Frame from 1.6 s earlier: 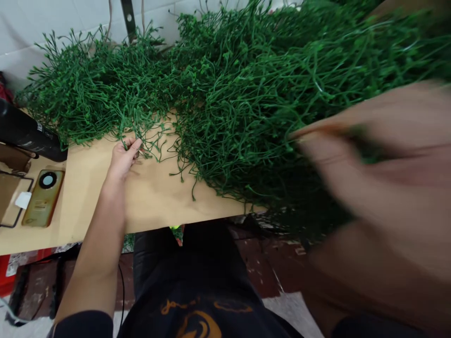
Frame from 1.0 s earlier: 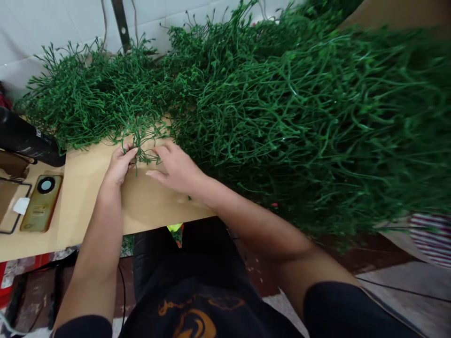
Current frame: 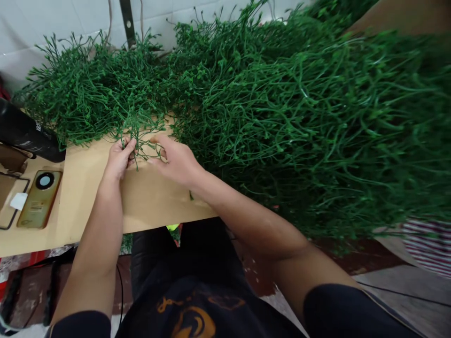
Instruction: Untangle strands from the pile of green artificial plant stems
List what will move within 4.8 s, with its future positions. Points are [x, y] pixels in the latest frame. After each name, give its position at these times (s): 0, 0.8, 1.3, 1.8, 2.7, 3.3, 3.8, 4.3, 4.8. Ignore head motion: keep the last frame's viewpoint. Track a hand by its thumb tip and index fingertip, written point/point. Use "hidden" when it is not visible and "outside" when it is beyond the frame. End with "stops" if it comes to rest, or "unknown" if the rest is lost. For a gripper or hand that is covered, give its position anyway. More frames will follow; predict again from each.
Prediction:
tangled bunch of green stems: [137, 145] [134, 145] [133, 144] [137, 143] [125, 144] [133, 146] [125, 145] [131, 146] [132, 147]
single green stem strand: hidden hidden hidden [143, 149] [104, 195] hidden hidden hidden hidden
single green stem strand: hidden hidden hidden hidden hidden [138, 152] [117, 182] hidden hidden
left hand: [139, 138]/[130, 147] [136, 138]/[128, 146] [134, 137]/[134, 145] [140, 145]/[135, 150] [122, 138]/[121, 143] [140, 143]/[131, 150] [127, 138]/[126, 145] [126, 140]/[122, 153] [127, 133]/[125, 154]
right hand: [150, 161]/[149, 146] [146, 167]/[146, 174] unknown

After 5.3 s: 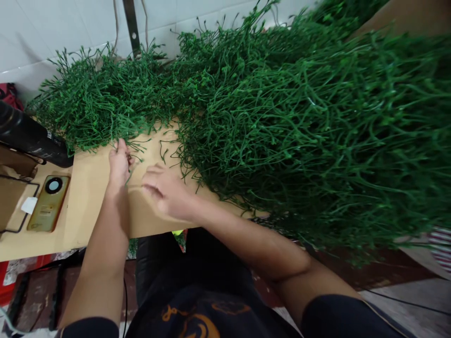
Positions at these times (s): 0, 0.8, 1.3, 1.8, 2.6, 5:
tangled bunch of green stems: [130, 146] [142, 146] [143, 147] [143, 145] [146, 145] [134, 156]
left hand: [127, 135]/[125, 150] [143, 144]/[138, 155] [140, 146]/[140, 150] [141, 147]/[141, 150] [138, 140]/[136, 150] [134, 142]/[128, 160]
right hand: [143, 182]/[148, 191] [150, 148]/[148, 148] [150, 155]/[149, 159] [154, 160]/[152, 167] [159, 175]/[159, 183] [179, 146]/[177, 144]

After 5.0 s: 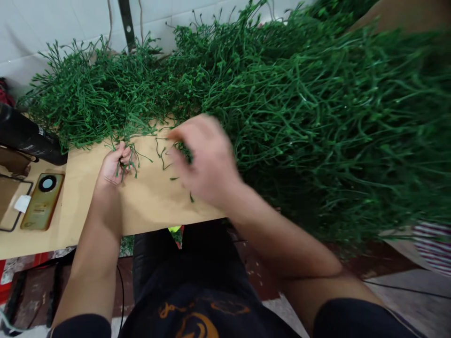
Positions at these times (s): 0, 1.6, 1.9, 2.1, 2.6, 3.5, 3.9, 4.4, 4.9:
tangled bunch of green stems: [129, 153] [128, 153] [129, 152] [134, 152] [140, 151] [139, 151] [139, 145] [128, 161] [143, 155]
left hand: [128, 139]/[123, 157] [128, 138]/[122, 156] [129, 137]/[122, 159] [133, 141]/[129, 163] [142, 157]/[143, 166] [140, 140]/[135, 151] [137, 140]/[135, 150] [127, 134]/[126, 150] [148, 152]/[142, 152]

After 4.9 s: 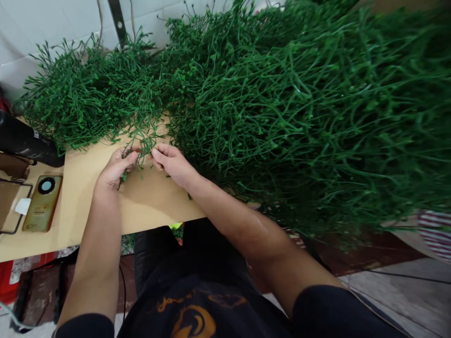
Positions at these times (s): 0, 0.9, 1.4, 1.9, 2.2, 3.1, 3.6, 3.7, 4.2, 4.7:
left hand: [142, 152]/[137, 152] [144, 155]/[143, 153] [144, 149]/[137, 151] [142, 147]/[136, 148] [142, 145]/[136, 147] [145, 152]/[143, 150] [150, 156]/[145, 153] [149, 152]/[145, 152] [135, 141]/[137, 149] [144, 148]/[139, 151]
right hand: [146, 150]/[151, 158] [151, 152]/[154, 160] [144, 157]/[151, 159] [157, 151]/[159, 153] [153, 165]/[148, 163] [202, 130]/[193, 134] [146, 144]/[148, 151] [150, 139]/[154, 146] [145, 142]/[151, 147] [141, 145]/[145, 148]

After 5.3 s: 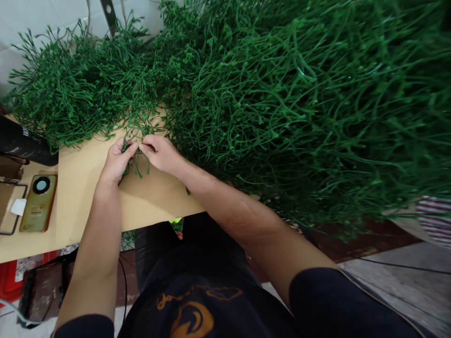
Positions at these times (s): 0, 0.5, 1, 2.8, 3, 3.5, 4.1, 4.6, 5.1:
tangled bunch of green stems: [134, 152] [123, 150] [125, 151] [132, 153] [138, 155] [139, 150] [107, 158] [109, 163] [101, 169]
single green stem strand: hidden hidden hidden hidden hidden [149, 154] [127, 228] hidden hidden
left hand: [141, 144]/[133, 146] [126, 134]/[119, 143] [129, 139]/[123, 144] [141, 155]/[132, 154] [144, 163]/[139, 162] [144, 147]/[139, 150] [95, 137]/[99, 144] [102, 130]/[103, 146] [88, 132]/[94, 148]
right hand: [139, 147]/[149, 153] [125, 191]/[126, 192] [213, 72]/[188, 88] [293, 85]/[250, 109] [155, 136]/[157, 127] [148, 145]/[151, 152] [136, 211]/[142, 213] [187, 154]/[184, 159] [188, 139]/[183, 104]

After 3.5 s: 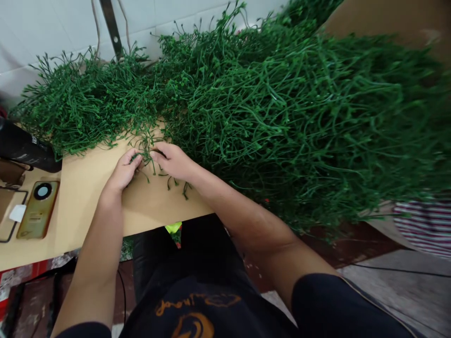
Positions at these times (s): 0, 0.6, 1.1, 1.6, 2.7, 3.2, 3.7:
tangled bunch of green stems: [142, 158] [110, 164] [113, 169] [106, 174] [104, 173] [65, 274] hidden
single green stem strand: [151, 161] [133, 227] hidden hidden hidden hidden hidden
branched green sprig: hidden [134, 151] [134, 151] [134, 151] [132, 151] [123, 157] [119, 164]
left hand: [146, 155]/[141, 158] [101, 145]/[105, 152] [109, 139]/[109, 153] [97, 140]/[101, 155] [120, 171]/[116, 168] [84, 275]/[87, 260] [79, 203]/[82, 197]
right hand: [150, 154]/[154, 160] [142, 210]/[146, 214] [188, 160]/[184, 165] [188, 147]/[184, 119] [139, 147]/[144, 153] [139, 146]/[143, 153] [134, 155]/[137, 161]

